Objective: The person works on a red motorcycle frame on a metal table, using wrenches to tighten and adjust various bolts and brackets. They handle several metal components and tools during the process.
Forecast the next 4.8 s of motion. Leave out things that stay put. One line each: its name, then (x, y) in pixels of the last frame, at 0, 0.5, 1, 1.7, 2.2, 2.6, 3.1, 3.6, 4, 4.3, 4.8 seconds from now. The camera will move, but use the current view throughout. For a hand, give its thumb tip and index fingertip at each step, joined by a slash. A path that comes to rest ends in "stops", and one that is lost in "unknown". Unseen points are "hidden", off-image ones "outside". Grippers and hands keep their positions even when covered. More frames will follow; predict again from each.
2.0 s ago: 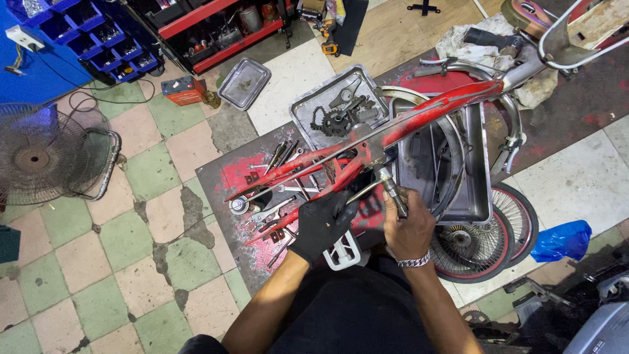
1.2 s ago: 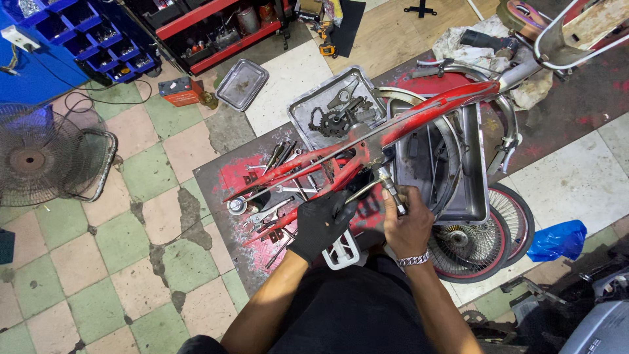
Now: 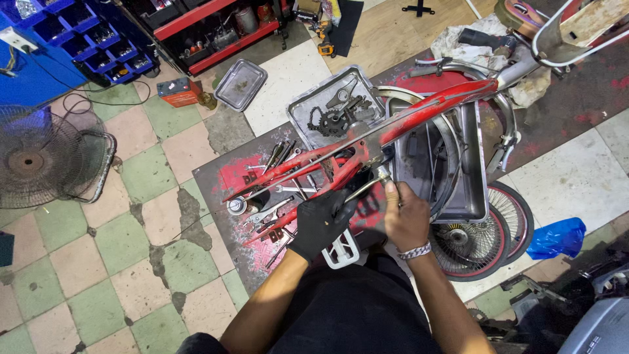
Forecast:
silver crank puller tool: (386, 181) (388, 181) (386, 189) (391, 186) (392, 186) (390, 185) (387, 179) (383, 178) (386, 177) (382, 176) (384, 196)
crank arm with white pedal: (338, 226) (339, 226) (341, 224) (348, 221) (348, 221) (348, 223) (347, 224) (346, 225) (345, 224) (340, 223) (354, 205)
left hand: (354, 207)/(349, 192) (353, 205)/(348, 192) (349, 205)/(344, 191) (351, 202)/(346, 194) (351, 200)/(344, 198) (352, 200)/(347, 198) (353, 202)/(346, 197) (351, 202)/(343, 203) (352, 204)/(347, 196) (351, 202)/(345, 194) (338, 222)/(329, 207)
right hand: (389, 185)/(389, 198) (393, 182)/(387, 204) (375, 197)/(379, 200) (380, 187)/(392, 189) (379, 185)/(393, 183) (379, 186)/(393, 185) (389, 180)/(385, 192) (388, 179)/(376, 197) (388, 181)/(389, 193) (391, 174)/(382, 195) (393, 195)/(373, 187)

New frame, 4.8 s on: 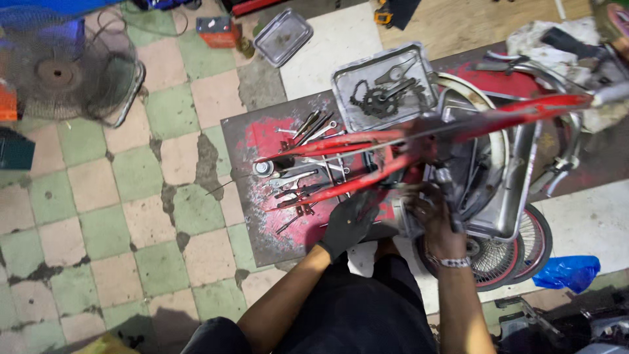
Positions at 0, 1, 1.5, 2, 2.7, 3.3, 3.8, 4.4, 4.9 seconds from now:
silver crank puller tool: (449, 197) (449, 197) (449, 197) (449, 197) (449, 197) (454, 214) (449, 216) (418, 205) (436, 213)
crank arm with white pedal: (405, 202) (424, 201) (424, 201) (424, 201) (417, 216) (418, 214) (409, 216) stops
large open-end wrench: hidden hidden hidden hidden (514, 240) (494, 203) (482, 204) (420, 205) (455, 211)
left hand: (375, 211)/(369, 192) (310, 172)/(308, 163) (311, 158)/(310, 147) (305, 188)/(303, 183) (411, 211)/(400, 184) (413, 208)/(402, 202) (409, 211)/(400, 197) (410, 206)/(408, 189) (412, 206)/(411, 191)
right hand: (449, 200)/(426, 184) (382, 260)/(376, 261) (374, 268)/(369, 269) (351, 256)/(353, 249) (499, 240)/(497, 228) (510, 209)/(510, 197) (488, 209)/(490, 194) (423, 205)/(407, 218) (434, 216)/(436, 213)

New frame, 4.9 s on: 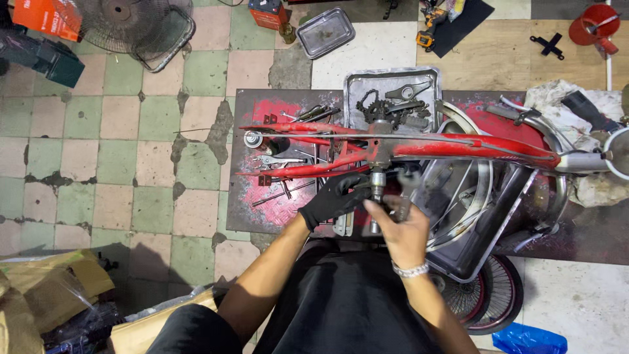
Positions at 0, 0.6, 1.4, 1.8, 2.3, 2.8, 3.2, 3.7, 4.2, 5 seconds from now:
crank arm with white pedal: (350, 197) (344, 192) (342, 191) (340, 198) (342, 201) (340, 194) (344, 186) (344, 181) (345, 184) (345, 178)
large open-end wrench: (397, 207) (418, 197) (414, 201) (384, 194) (428, 212) (423, 208) (404, 198) (381, 188) (426, 202) (419, 205)
left hand: (365, 196)/(369, 183) (355, 196)/(354, 176) (357, 193)/(355, 179) (351, 192)/(350, 180) (351, 197)/(350, 180) (352, 195)/(348, 183) (353, 191)/(352, 179) (355, 183)/(359, 167) (352, 189)/(350, 177) (355, 188)/(354, 176)
right hand: (375, 206)/(381, 206) (420, 213)/(417, 208) (414, 204)/(424, 200) (385, 184)/(375, 191) (427, 195)/(437, 219) (404, 184)/(428, 210) (403, 190)/(415, 211) (376, 183)/(370, 192) (419, 208)/(434, 205) (420, 216)/(425, 216)

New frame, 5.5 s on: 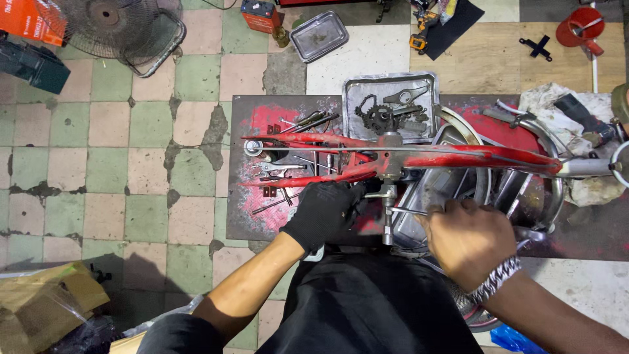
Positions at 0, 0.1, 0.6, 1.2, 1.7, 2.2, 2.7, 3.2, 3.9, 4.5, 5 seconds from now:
silver crank puller tool: (388, 216) (388, 214) (388, 212) (387, 213) (374, 204) (386, 225) (384, 216) (376, 226) (376, 232) (385, 215) (382, 220)
crank arm with white pedal: (354, 199) (354, 197) (354, 196) (355, 196) (347, 206) (351, 207) (350, 201) (340, 200) (348, 192) (349, 199) (349, 205)
large open-end wrench: (428, 214) (425, 214) (420, 206) (401, 209) (400, 202) (436, 229) (432, 219) (409, 220) (418, 230) (434, 219) (392, 214)
left hand: (361, 204)/(359, 195) (362, 204)/(359, 194) (362, 203)/(355, 194) (363, 201)/(361, 190) (360, 204)/(360, 191) (358, 212)/(354, 203) (361, 206)/(350, 200) (356, 204)/(340, 203) (362, 199)/(362, 184) (351, 209)/(348, 196) (360, 209)/(360, 189)
right hand: (426, 227)/(443, 222) (422, 225)/(440, 226) (407, 206)/(438, 215) (408, 191)/(404, 195) (403, 189)/(411, 213) (429, 236)/(441, 231) (437, 225)/(453, 225) (416, 222)/(412, 218) (402, 227)/(394, 245) (445, 229)/(454, 222) (382, 217)/(378, 215)

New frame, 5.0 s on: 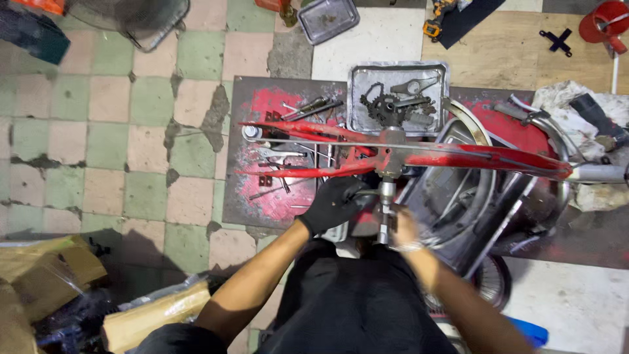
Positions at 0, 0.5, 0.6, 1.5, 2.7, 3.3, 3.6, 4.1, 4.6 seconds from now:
crank arm with white pedal: (352, 199) (351, 194) (352, 195) (360, 201) (355, 205) (352, 199) (355, 197) (355, 199) (363, 210)
large open-end wrench: (396, 208) (443, 228) (443, 225) (406, 221) (401, 206) (409, 217) (445, 219) (439, 224) (399, 208)
left hand: (364, 203)/(364, 182) (350, 201)/(347, 193) (348, 202)/(347, 193) (362, 209)/(368, 184) (359, 206)/(370, 188) (354, 205)/(355, 190) (346, 203)/(345, 199) (346, 202)/(345, 200) (368, 206)/(376, 189)
right hand: (385, 211)/(382, 209) (457, 217)/(465, 247) (457, 209)/(471, 235) (415, 205)/(410, 203) (401, 187)/(392, 186) (417, 201)/(411, 211) (448, 232)/(455, 226) (436, 232)/(455, 230) (394, 219)/(388, 209)

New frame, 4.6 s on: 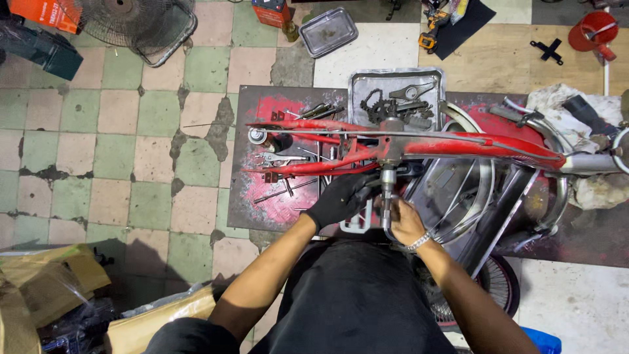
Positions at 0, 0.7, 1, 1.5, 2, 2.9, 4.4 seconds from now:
crank arm with white pedal: (360, 199) (346, 182) (345, 183) (355, 192) (340, 181) stops
large open-end wrench: (395, 201) (433, 200) (432, 198) (391, 196) (431, 203) (433, 198) (428, 195)
left hand: (364, 195)/(371, 178) (340, 186)/(338, 182) (338, 189)/(339, 180) (361, 187)/(363, 171) (335, 187)/(331, 181) (336, 189)/(333, 182) (342, 184)/(332, 180)
right hand: (390, 211)/(385, 202) (440, 212)/(452, 202) (441, 209)/(456, 203) (377, 206)/(377, 202) (438, 209)/(445, 206) (436, 208)/(448, 203) (429, 205)/(446, 202)

